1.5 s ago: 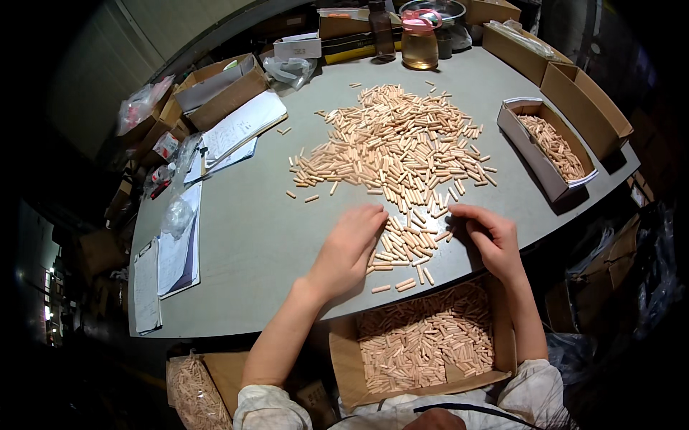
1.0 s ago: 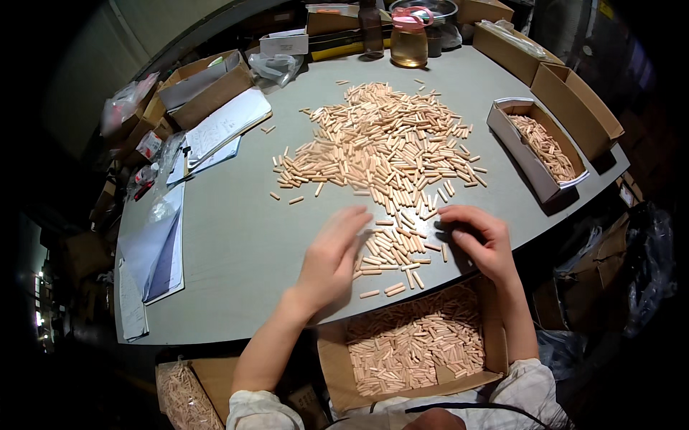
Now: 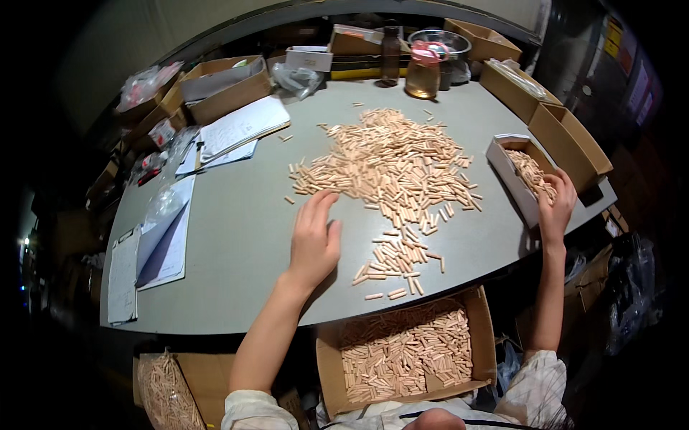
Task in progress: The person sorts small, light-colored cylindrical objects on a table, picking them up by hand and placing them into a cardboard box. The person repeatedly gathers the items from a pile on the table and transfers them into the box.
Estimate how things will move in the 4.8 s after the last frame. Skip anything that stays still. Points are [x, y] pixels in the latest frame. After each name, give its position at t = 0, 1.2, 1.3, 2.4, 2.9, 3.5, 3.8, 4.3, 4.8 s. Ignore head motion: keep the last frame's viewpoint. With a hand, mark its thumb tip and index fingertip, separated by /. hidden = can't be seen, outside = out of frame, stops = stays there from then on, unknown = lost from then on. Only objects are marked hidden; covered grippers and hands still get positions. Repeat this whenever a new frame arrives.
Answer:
small bunch of wooden dowels: [396, 257] [397, 257] [398, 258] [404, 332] hidden hidden hidden hidden hidden
small bunch of wooden dowels: hidden hidden hidden hidden hidden [399, 211] [381, 227] [389, 253] [410, 249]
left hand: [335, 224]/[336, 199] [353, 255]/[380, 235] [354, 257]/[382, 237] [379, 311]/[405, 312] [333, 224]/[316, 197] [356, 238]/[333, 197] [368, 253]/[353, 204] [386, 284]/[380, 229] [371, 253]/[376, 214]
right hand: [544, 192]/[545, 182] [435, 252]/[416, 234] [433, 254]/[414, 236] [444, 279]/[430, 284] [462, 199]/[472, 179] [400, 231]/[398, 191] [386, 265]/[376, 221] [405, 286]/[401, 238] [465, 210]/[446, 204]

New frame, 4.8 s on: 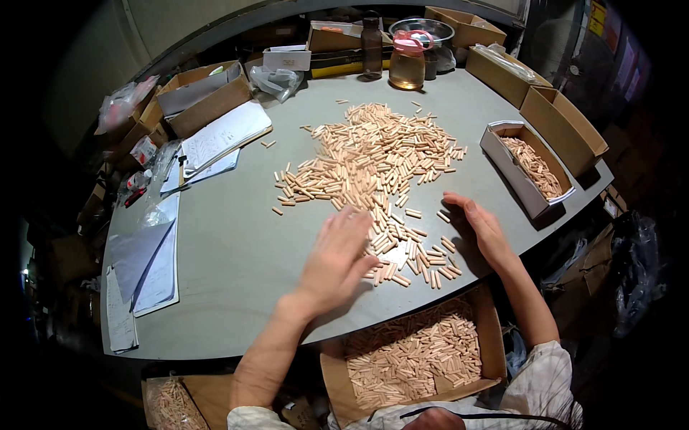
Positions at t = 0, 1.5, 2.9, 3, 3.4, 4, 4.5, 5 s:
small bunch of wooden dowels: [409, 253] [383, 252] [390, 255] [396, 262] [396, 267] [401, 280] [401, 280] [403, 285]
left hand: [368, 260]/[370, 218] [337, 244]/[349, 233] [354, 262]/[367, 225] [358, 268]/[375, 231] [331, 248]/[349, 227] [358, 269]/[390, 251] [369, 260]/[387, 237] [375, 266]/[394, 242]
right hand: [464, 206]/[443, 200] [463, 236]/[451, 237] [422, 244]/[398, 220] [434, 242]/[409, 223] [447, 230]/[426, 215] [436, 252]/[408, 245] [419, 232]/[418, 210] [395, 261]/[404, 211]

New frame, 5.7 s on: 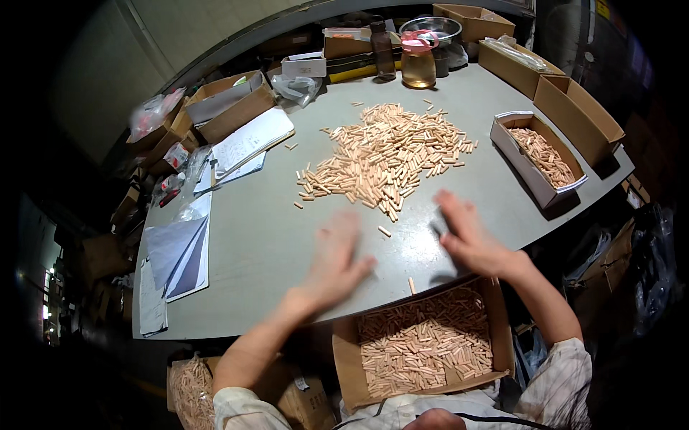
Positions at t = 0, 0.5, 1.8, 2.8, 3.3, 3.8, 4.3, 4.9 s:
small bunch of wooden dowels: hidden hidden [400, 234] [380, 236] [396, 235] stops
single wooden dowel: hidden hidden hidden hidden [342, 196] [317, 186] stops
left hand: [369, 264]/[346, 219] [350, 195]/[326, 159] [399, 269]/[391, 213] [353, 209]/[351, 194] [374, 227]/[361, 193] [359, 222]/[359, 196] [358, 223]/[358, 201] [315, 202]/[297, 182]
right hand: [436, 244]/[436, 198] [422, 210]/[435, 174] [426, 265]/[416, 206] [424, 238]/[412, 237] [559, 151]/[557, 147] [478, 218]/[467, 208] [447, 226]/[439, 222] [455, 200]/[458, 199]

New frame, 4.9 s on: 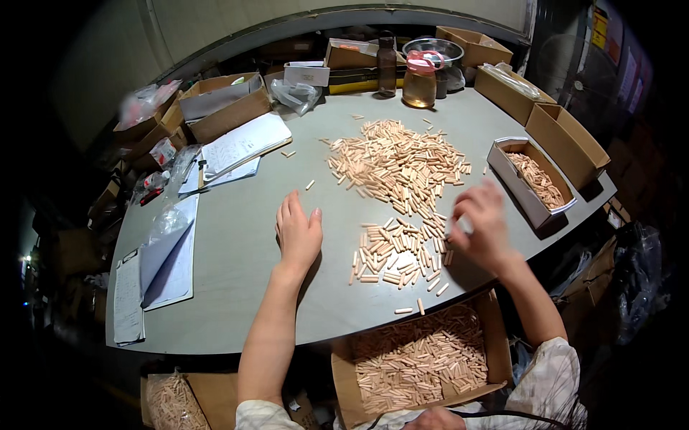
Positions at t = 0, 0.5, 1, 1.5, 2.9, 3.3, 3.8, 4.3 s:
single wooden dowel: [310, 184] [310, 184] [311, 192] [312, 201] hidden hidden hidden hidden
left hand: [317, 212]/[299, 190] [322, 208]/[299, 186] [308, 183]/[298, 171] [325, 211]/[325, 199] [361, 239]/[358, 209] [363, 247]/[365, 219] [344, 266]/[349, 257] [371, 316]/[395, 306]
right hand: [462, 218]/[466, 218] [489, 224]/[487, 204] [463, 236]/[459, 220] [473, 243]/[464, 233] [451, 267]/[442, 249] [467, 265]/[455, 256] [474, 266]/[456, 252] [484, 280]/[472, 277]

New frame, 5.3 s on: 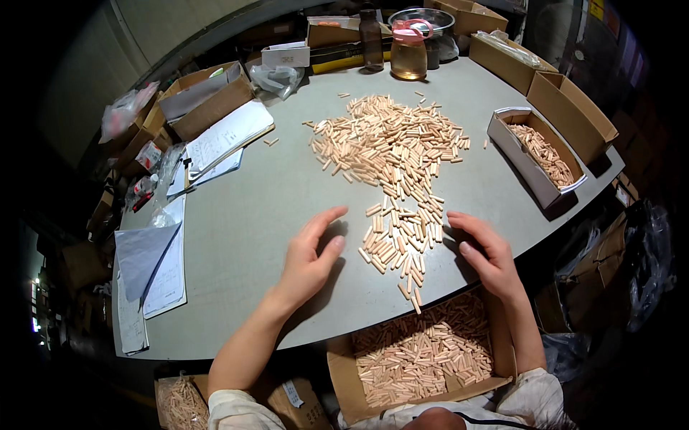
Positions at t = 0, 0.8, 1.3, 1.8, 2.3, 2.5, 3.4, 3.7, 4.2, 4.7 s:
small bunch of wooden dowels: [401, 239] [402, 252] [403, 263] [421, 335] hidden hidden hidden hidden hidden hidden
small bunch of wooden dowels: hidden hidden hidden [406, 222] [401, 225] [397, 238] [404, 246] [408, 247] [416, 256] [419, 259]
left hand: [342, 242]/[343, 214] [349, 254]/[362, 224] [351, 264]/[374, 238] [379, 325]/[417, 319] [390, 300]/[362, 219] [393, 305]/[358, 222] [388, 300]/[361, 220] [387, 286]/[370, 209] [384, 298]/[377, 223] [391, 317]/[393, 241]
right hand: [464, 249]/[452, 227] [449, 257]/[432, 236] [473, 256]/[456, 237] [471, 285]/[455, 289] [403, 236]/[402, 188] [402, 283]/[393, 225] [427, 264]/[430, 212] [417, 240]/[411, 201] [477, 241]/[467, 208] [475, 261]/[461, 228]

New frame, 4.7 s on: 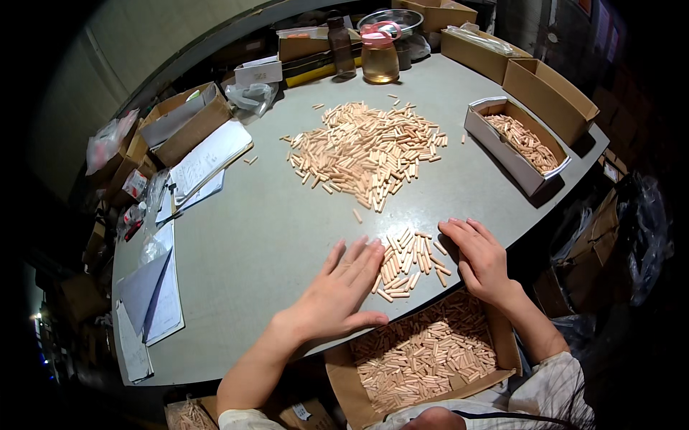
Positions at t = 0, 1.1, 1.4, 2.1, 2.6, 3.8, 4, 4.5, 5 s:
small bunch of wooden dowels: [408, 262] [405, 262] [405, 262] [405, 262] [405, 262] [410, 272] [408, 271] [406, 271] [411, 291]
left hand: [386, 323]/[379, 247] [372, 303]/[351, 240] unknown
right hand: [466, 257]/[447, 226] [465, 256]/[446, 243] [465, 256]/[447, 243] [444, 248]/[448, 247] [447, 246]/[450, 245] [441, 236]/[412, 225] [468, 230]/[445, 209] [468, 266]/[445, 256] [469, 280]/[442, 276]

